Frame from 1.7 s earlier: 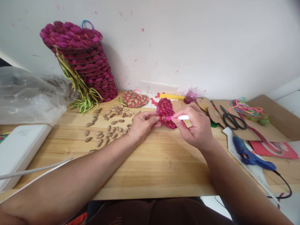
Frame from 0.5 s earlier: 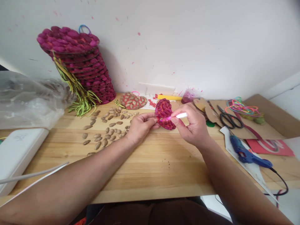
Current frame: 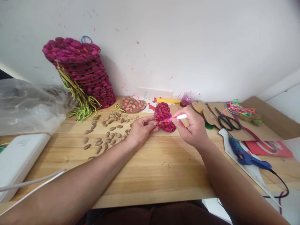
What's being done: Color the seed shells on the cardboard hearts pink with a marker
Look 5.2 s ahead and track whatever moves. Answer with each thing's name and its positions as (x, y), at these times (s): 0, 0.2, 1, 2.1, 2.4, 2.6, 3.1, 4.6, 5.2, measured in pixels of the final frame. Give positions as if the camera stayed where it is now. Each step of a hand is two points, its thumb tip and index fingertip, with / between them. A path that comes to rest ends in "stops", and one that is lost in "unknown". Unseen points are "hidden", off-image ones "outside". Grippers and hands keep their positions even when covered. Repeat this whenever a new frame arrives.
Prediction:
white and pink marker: (174, 118) (173, 121) (205, 91) (199, 97) (180, 117) (177, 120) (177, 120) (175, 121) (177, 123)
right hand: (174, 118)/(174, 119) (171, 120)/(172, 122) (208, 85)/(208, 88) (201, 88)/(201, 96) (180, 112)/(181, 115) (178, 117)/(178, 118) (177, 119)/(177, 119) (175, 121)/(175, 122) (176, 122)/(176, 122)

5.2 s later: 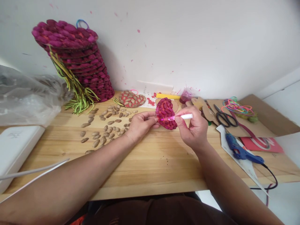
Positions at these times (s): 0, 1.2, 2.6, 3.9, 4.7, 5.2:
white and pink marker: (177, 117) (177, 117) (181, 115) (180, 118) (181, 116) (184, 114)
right hand: (176, 117)/(176, 117) (176, 117)/(177, 117) (180, 116)/(180, 116) (177, 119)/(177, 119) (181, 115)/(181, 117) (184, 113)/(184, 114)

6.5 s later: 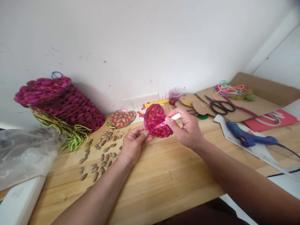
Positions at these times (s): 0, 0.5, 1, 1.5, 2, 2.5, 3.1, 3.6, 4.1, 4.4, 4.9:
white and pink marker: (168, 121) (185, 84) (177, 90) (178, 89) (178, 88) (184, 89) (172, 123) (169, 123) stops
right hand: (167, 119)/(168, 119) (184, 78)/(187, 82) (174, 88)/(177, 91) (175, 88)/(177, 90) (175, 87)/(177, 89) (183, 82)/(185, 86) (172, 119)/(172, 121) stops

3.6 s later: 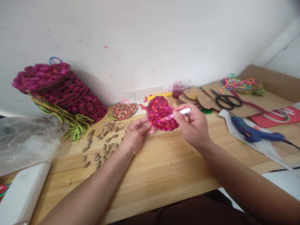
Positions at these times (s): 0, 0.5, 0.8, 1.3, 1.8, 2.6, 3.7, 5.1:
white and pink marker: (174, 115) (174, 115) (174, 115) (174, 116) (174, 118) (169, 123) (190, 102) (185, 102)
cardboard heart with magenta shells: (161, 114) (162, 114) (162, 115) (162, 115) (161, 114) (160, 116) (164, 114) (125, 89)
left hand: (155, 125)/(152, 119) (156, 124)/(152, 119) (157, 125)/(153, 120) (157, 125)/(153, 120) (155, 124)/(152, 119) (155, 124)/(152, 119) (155, 123)/(152, 119) (111, 103)/(104, 98)
right hand: (175, 112)/(175, 112) (175, 112)/(176, 113) (175, 112)/(175, 113) (174, 112)/(176, 114) (173, 116)/(174, 115) (169, 120)/(169, 122) (192, 97)/(195, 101) (187, 99)/(191, 103)

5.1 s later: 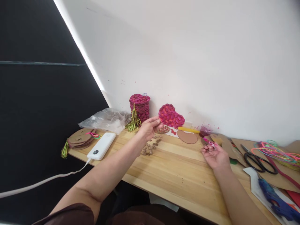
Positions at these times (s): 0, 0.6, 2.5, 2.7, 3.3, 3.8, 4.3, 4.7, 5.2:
cardboard heart with magenta shells: (171, 117) (136, 91) (140, 96) stops
cardboard heart with tan shells and tassel: (162, 129) (162, 129) (162, 129) (162, 129) (162, 129) (160, 128) (160, 128) (161, 127) (163, 122)
left hand: (163, 120)/(161, 117) (130, 95)/(127, 90) (155, 124)/(156, 125) (153, 128)/(154, 129) (151, 129)/(153, 124) (151, 132)/(151, 130) (152, 132)/(152, 131) (154, 125)/(155, 125) (158, 113)/(158, 112)

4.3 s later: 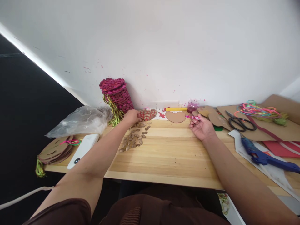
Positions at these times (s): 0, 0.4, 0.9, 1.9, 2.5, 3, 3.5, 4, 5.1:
white and pink marker: (193, 117) (194, 118) (194, 118) (197, 116) (195, 116) (193, 117) (191, 118) (202, 113) (201, 114)
cardboard heart with tan shells and tassel: (147, 114) (147, 113) (148, 107) (174, 138) (171, 140) (171, 140) (170, 138) (179, 132) (166, 127)
left hand: (140, 120)/(139, 119) (140, 113)/(141, 113) (140, 99)/(140, 98) (164, 140)/(159, 140) (153, 148)/(149, 158) (159, 147)/(158, 149) (164, 139)/(160, 136) (164, 136)/(167, 134) (156, 129)/(157, 128)
right hand: (196, 113)/(197, 117) (197, 112)/(198, 117) (196, 112)/(198, 117) (200, 113)/(202, 117) (199, 111)/(200, 117) (196, 112)/(197, 116) (194, 113)/(195, 117) (204, 109)/(205, 116) (203, 110)/(203, 115)

